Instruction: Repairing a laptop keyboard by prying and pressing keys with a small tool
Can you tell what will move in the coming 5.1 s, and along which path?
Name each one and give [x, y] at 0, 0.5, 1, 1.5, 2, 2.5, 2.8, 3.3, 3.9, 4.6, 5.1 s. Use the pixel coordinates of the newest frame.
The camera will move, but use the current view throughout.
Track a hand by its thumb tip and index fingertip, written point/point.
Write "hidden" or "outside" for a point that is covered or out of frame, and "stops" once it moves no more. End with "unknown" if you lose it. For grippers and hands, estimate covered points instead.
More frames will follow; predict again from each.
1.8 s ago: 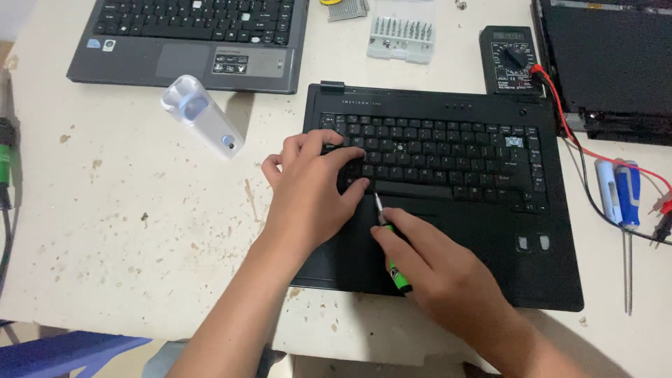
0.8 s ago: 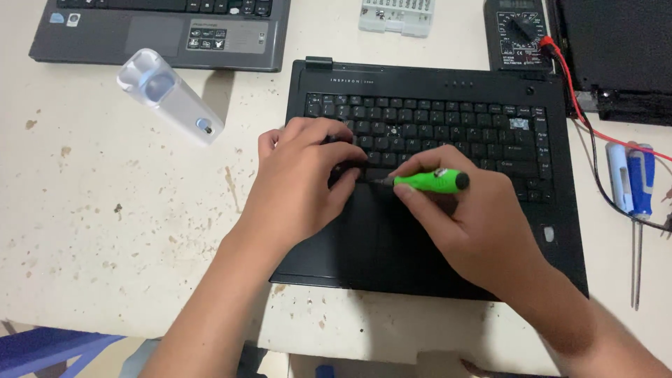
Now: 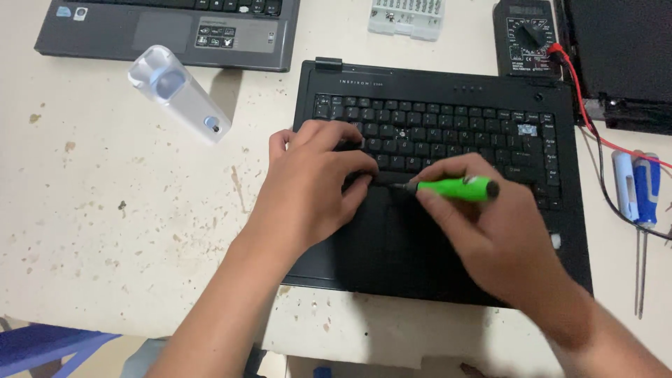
green-handled precision screwdriver: [441, 188] [419, 199] [520, 146] [548, 145] [514, 165] [531, 147] [551, 142] [472, 186] [459, 185] [471, 172] [562, 151]
left hand: [364, 175]/[374, 176] [364, 179]/[374, 173] [371, 176]/[377, 175] [387, 181]/[391, 170] [398, 179]/[405, 169] [411, 183]/[414, 164] [407, 178]/[411, 165] [395, 160]/[401, 147] [371, 149]/[387, 131] [419, 186]/[420, 164] [419, 178]/[420, 168]
right hand: [426, 194]/[420, 185] [405, 208]/[399, 184] [494, 144]/[497, 145] [520, 133]/[507, 152] [481, 157]/[490, 165] [510, 132]/[502, 143] [539, 119]/[517, 143] [449, 192]/[435, 166] [433, 185]/[420, 164] [431, 179]/[436, 173] [583, 119]/[533, 148]

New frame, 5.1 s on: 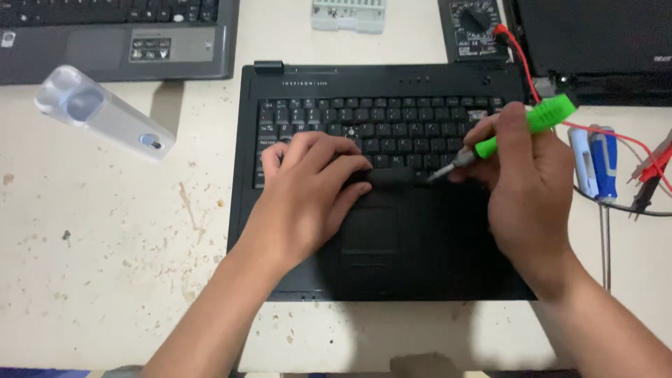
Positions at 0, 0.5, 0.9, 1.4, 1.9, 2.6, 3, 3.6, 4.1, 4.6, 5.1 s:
green-handled precision screwdriver: [501, 141] [472, 145] [480, 143] [467, 147] [434, 164] [470, 130] [472, 131] [467, 140] [466, 138] [462, 138] [461, 140]
left hand: [364, 181]/[364, 170] [367, 182]/[366, 173] [366, 184]/[368, 172] [362, 187]/[371, 179] [363, 187]/[370, 178] [362, 185]/[371, 176] [387, 175]/[390, 159] [400, 166]/[386, 152] [400, 158]/[394, 168] [395, 169]/[404, 167] [404, 171]/[393, 153]
right hand: [516, 106]/[474, 140] [451, 130]/[446, 150] [469, 123]/[449, 143] [453, 134]/[437, 142] [409, 156]/[420, 162] [447, 112]/[445, 130] [454, 111]/[448, 134] [466, 124]/[468, 127] [462, 122]/[465, 130] [461, 120]/[461, 126] [461, 121]/[468, 124]

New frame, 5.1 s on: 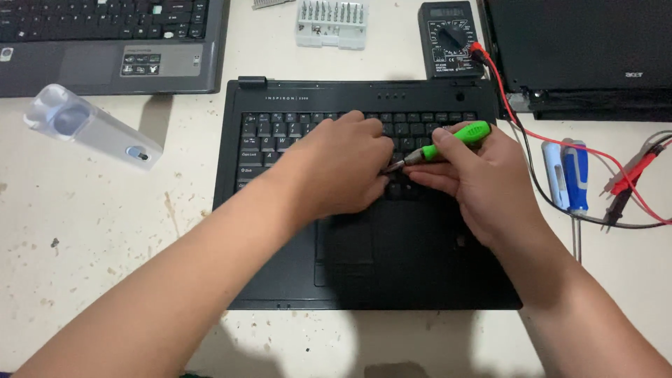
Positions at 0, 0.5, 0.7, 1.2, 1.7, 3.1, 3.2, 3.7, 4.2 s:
green-handled precision screwdriver: [437, 149] [438, 149] [439, 148] [438, 147] [444, 147] [443, 146] [445, 145] [445, 145] [475, 150]
left hand: [384, 179]/[375, 162] [384, 175]/[378, 161] [379, 178]/[376, 172] [378, 178]/[370, 172] [382, 161]/[371, 160] [369, 164]/[388, 167] [365, 170]/[383, 168] [370, 168]/[379, 165] [249, 183]/[217, 153]
right hand: [437, 132]/[444, 134] [438, 133]/[448, 135] [439, 132]/[447, 132] [439, 131]/[445, 131] [446, 129]/[452, 127] [447, 126]/[450, 127] [447, 126]/[448, 126] [448, 124]/[452, 124] [443, 151]/[456, 156]

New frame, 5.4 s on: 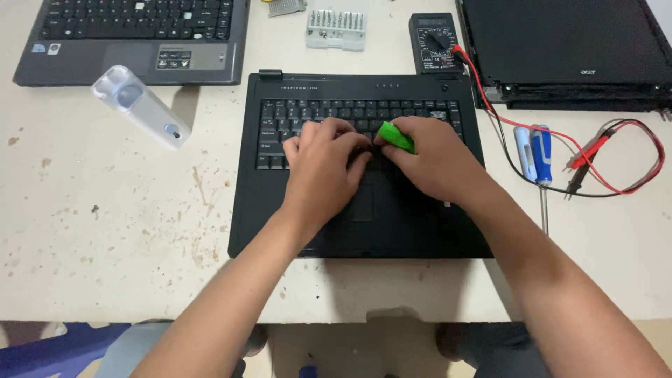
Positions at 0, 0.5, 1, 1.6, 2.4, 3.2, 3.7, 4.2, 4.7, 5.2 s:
green-handled precision screwdriver: [402, 142] [398, 147] [400, 143] [402, 138] [406, 144] [426, 162] [460, 139] [507, 98] [438, 117] [434, 119]
left hand: [364, 159]/[364, 147] [363, 152]/[363, 152] [364, 148]/[366, 147] [345, 142]/[361, 134] [348, 155]/[354, 141] [357, 160]/[369, 151] [366, 163]/[381, 150] [391, 171]/[392, 157] stops
right hand: [386, 146]/[379, 134] [381, 149]/[385, 144] [379, 148]/[381, 143] [380, 150]/[380, 145] [379, 153]/[383, 145] [416, 172]/[386, 147] [449, 145]/[421, 132] [516, 65]/[489, 104] [412, 116]/[431, 116] [405, 120]/[429, 118]

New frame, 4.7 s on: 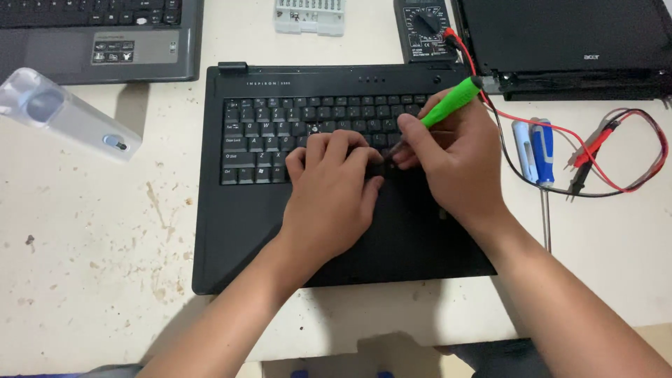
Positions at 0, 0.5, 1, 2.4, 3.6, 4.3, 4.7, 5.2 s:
green-handled precision screwdriver: [433, 118] [427, 119] [425, 116] [410, 96] [432, 92] [437, 179] [403, 164] [481, 114]
left hand: [377, 181]/[378, 163] [379, 182]/[378, 163] [378, 181]/[377, 164] [379, 184]/[375, 166] [387, 185]/[381, 173] [387, 202]/[392, 167] [375, 168]/[377, 151] [270, 168]/[249, 113]
right hand: [401, 117]/[424, 116] [394, 122]/[422, 119] [396, 111]/[420, 123] [388, 90]/[396, 102] [409, 84]/[416, 98] [430, 192]/[403, 176] [405, 178]/[386, 163] [441, 142]/[486, 144]

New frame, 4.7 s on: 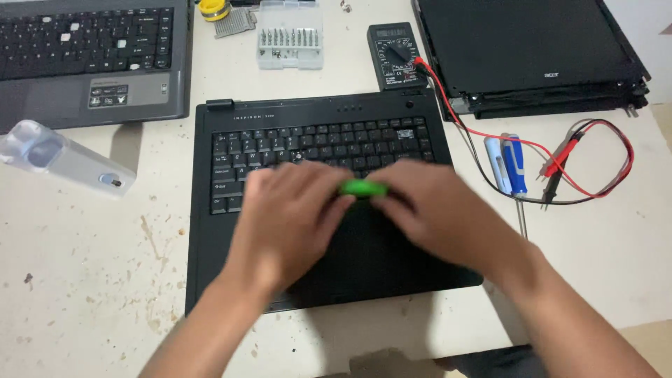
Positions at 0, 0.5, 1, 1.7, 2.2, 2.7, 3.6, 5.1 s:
green-handled precision screwdriver: [378, 189] [450, 137] [503, 133] [473, 138] [426, 157] [478, 131] [463, 171] [520, 185]
left hand: [349, 196]/[350, 179] [255, 199]/[233, 148] [245, 187]/[230, 154] [241, 190]/[239, 181] [256, 191]/[254, 174] [305, 188]/[293, 163] [300, 217]/[314, 211] [416, 294]/[414, 228]
right hand: [380, 202]/[362, 189] [415, 165]/[456, 164] [468, 125]/[493, 164] [451, 134]/[434, 130] [439, 169]/[408, 143] [456, 131]/[464, 116] [429, 202]/[453, 191] [487, 180]/[497, 183]

